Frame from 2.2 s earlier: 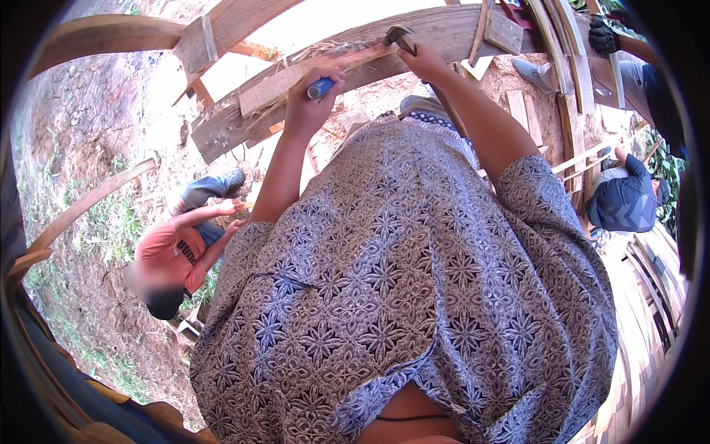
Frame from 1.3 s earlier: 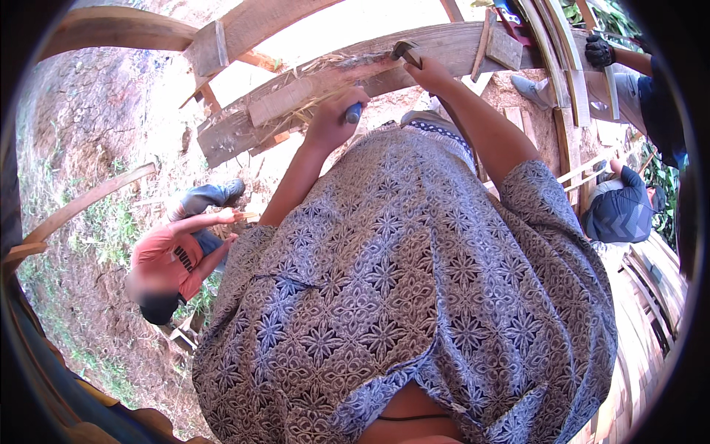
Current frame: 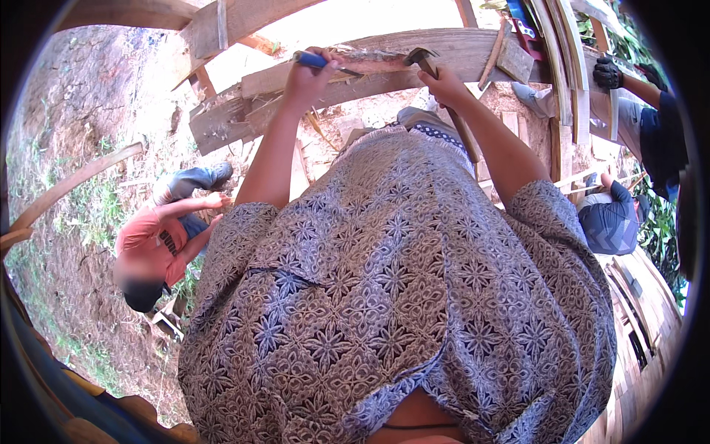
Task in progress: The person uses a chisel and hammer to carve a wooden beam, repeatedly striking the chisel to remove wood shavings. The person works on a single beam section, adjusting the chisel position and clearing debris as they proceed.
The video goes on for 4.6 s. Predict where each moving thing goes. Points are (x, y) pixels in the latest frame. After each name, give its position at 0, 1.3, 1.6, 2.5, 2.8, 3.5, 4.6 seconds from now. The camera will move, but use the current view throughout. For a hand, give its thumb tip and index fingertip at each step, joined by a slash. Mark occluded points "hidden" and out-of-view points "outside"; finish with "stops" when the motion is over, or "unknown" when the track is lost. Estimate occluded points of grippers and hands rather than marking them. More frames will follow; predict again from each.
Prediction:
blue-handled chisel: (324, 64) (323, 95) (327, 97) (368, 128) (381, 119) (342, 80) (348, 39)
claw hammer with wooden handle: (448, 99) (457, 113) (460, 113) (460, 113) (461, 108) (457, 96) (452, 73)
left hand: (337, 63)/(332, 62) (337, 96)/(333, 95) (339, 96)/(335, 95) (376, 137)/(376, 137) (384, 118)/(388, 116) (360, 79)/(356, 76) (360, 40)/(343, 29)
right hand: (417, 71)/(428, 81) (432, 87)/(436, 94) (433, 87)/(438, 94) (436, 88)/(443, 94) (436, 82)/(444, 90) (428, 71)/(437, 78) (416, 53)/(431, 55)

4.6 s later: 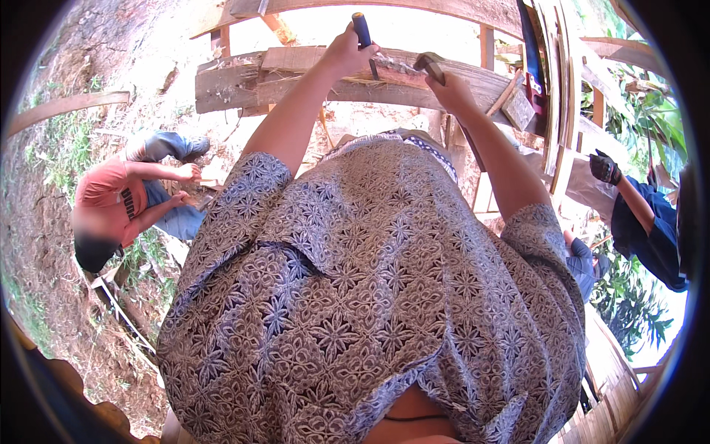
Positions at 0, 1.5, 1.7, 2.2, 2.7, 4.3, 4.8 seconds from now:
blue-handled chisel: (366, 44) (303, 108) (291, 106) (293, 99) (307, 98) (261, 78) (251, 72)
left hand: (378, 48)/(364, 35) (311, 99)/(309, 102) (300, 100)/(297, 105) (303, 102)/(300, 105) (311, 94)/(311, 98) (269, 76)/(267, 67) (270, 69)/(271, 57)
right hand: (425, 75)/(437, 81) (405, 77)/(414, 77) (397, 62)/(407, 62) (403, 56)/(416, 59) (425, 64)/(438, 71) (440, 94)/(455, 94) (394, 73)/(410, 56)

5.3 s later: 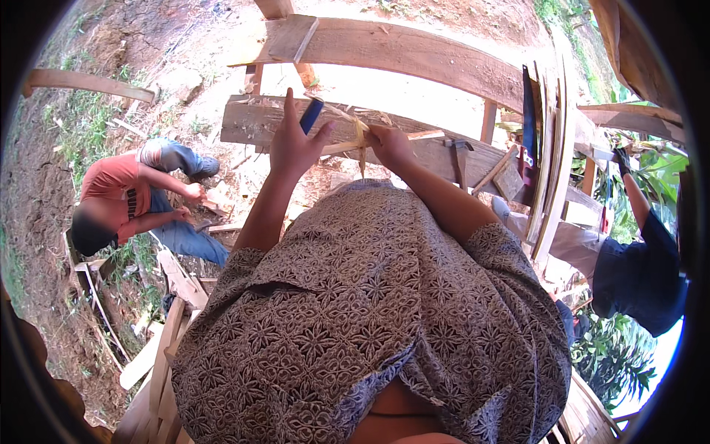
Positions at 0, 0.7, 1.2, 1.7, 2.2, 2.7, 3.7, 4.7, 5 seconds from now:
blue-handled chisel: (302, 127) (322, 170) (318, 167) (324, 171) (299, 155) (343, 120) (473, 158) (322, 183) (327, 187)
short wooden plank: (357, 144) (369, 155) (365, 153) (373, 150) (344, 147) (389, 151) (458, 187) (391, 210) (401, 209)
long thin wood splinters: (347, 117) (419, 93) (401, 103) (431, 101) (381, 90) (456, 116) (528, 199) (468, 160) (479, 156)
left hand: (332, 124)/(307, 98) (348, 175)/(337, 167) (345, 173)/(334, 168) (354, 177)/(340, 169) (328, 165)/(312, 156) (350, 145)/(335, 132) (454, 181)/(460, 163) (344, 204)/(341, 191) (347, 208)/(346, 193)
right hand: (366, 134)/(370, 137) (411, 102)/(408, 99) (403, 117)/(404, 116) (423, 100)/(416, 102) (386, 124)/(397, 121) (452, 147)/(447, 156) (505, 222)/(498, 223) (475, 213)/(465, 233) (487, 205)/(476, 228)

